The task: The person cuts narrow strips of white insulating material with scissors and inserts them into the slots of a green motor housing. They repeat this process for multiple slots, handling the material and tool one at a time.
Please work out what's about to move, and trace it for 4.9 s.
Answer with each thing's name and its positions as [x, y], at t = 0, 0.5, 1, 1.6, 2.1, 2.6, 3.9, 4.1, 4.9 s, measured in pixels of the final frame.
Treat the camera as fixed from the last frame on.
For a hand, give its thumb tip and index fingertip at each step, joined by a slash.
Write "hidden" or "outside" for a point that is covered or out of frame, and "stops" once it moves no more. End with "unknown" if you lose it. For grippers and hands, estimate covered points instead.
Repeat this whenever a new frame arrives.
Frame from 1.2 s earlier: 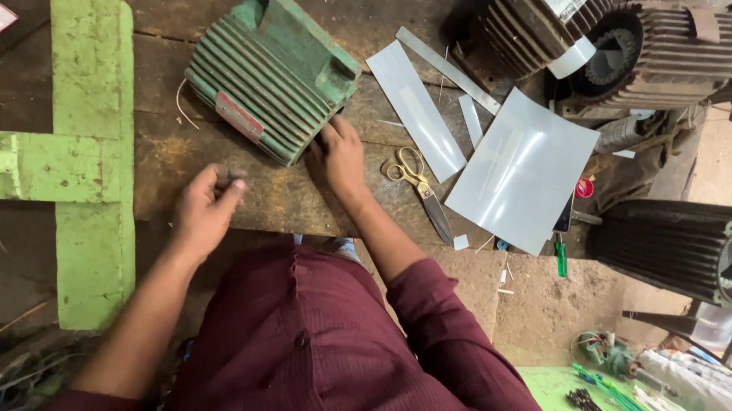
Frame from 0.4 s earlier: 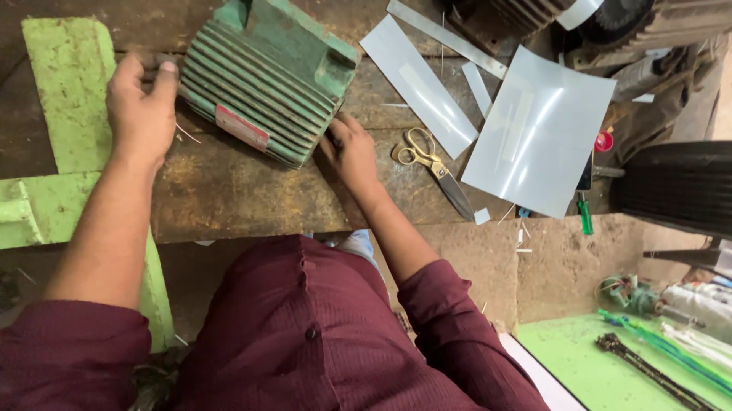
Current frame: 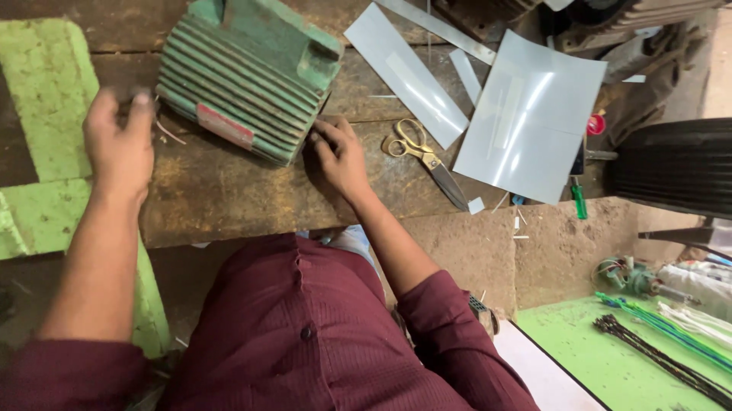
small white insulating strip: [412, 83] [412, 80] [353, 205] [429, 246] [433, 270] [392, 299] [379, 277] [376, 273] [385, 278]
left hand: [145, 100]/[143, 98] [189, 184]/[188, 178] [346, 204]/[332, 182] [415, 235]/[410, 220] [450, 238]/[448, 224] [413, 261]/[403, 245] [379, 260]/[378, 251] [374, 259]/[374, 250] [395, 253]/[391, 244]
right hand: [319, 138]/[316, 123] [416, 96]/[428, 79] [371, 200]/[366, 191] [444, 256]/[445, 243] [459, 235]/[462, 229] [423, 256]/[425, 251] [399, 272]/[404, 265] [389, 286]/[393, 277] [408, 252]/[410, 246]

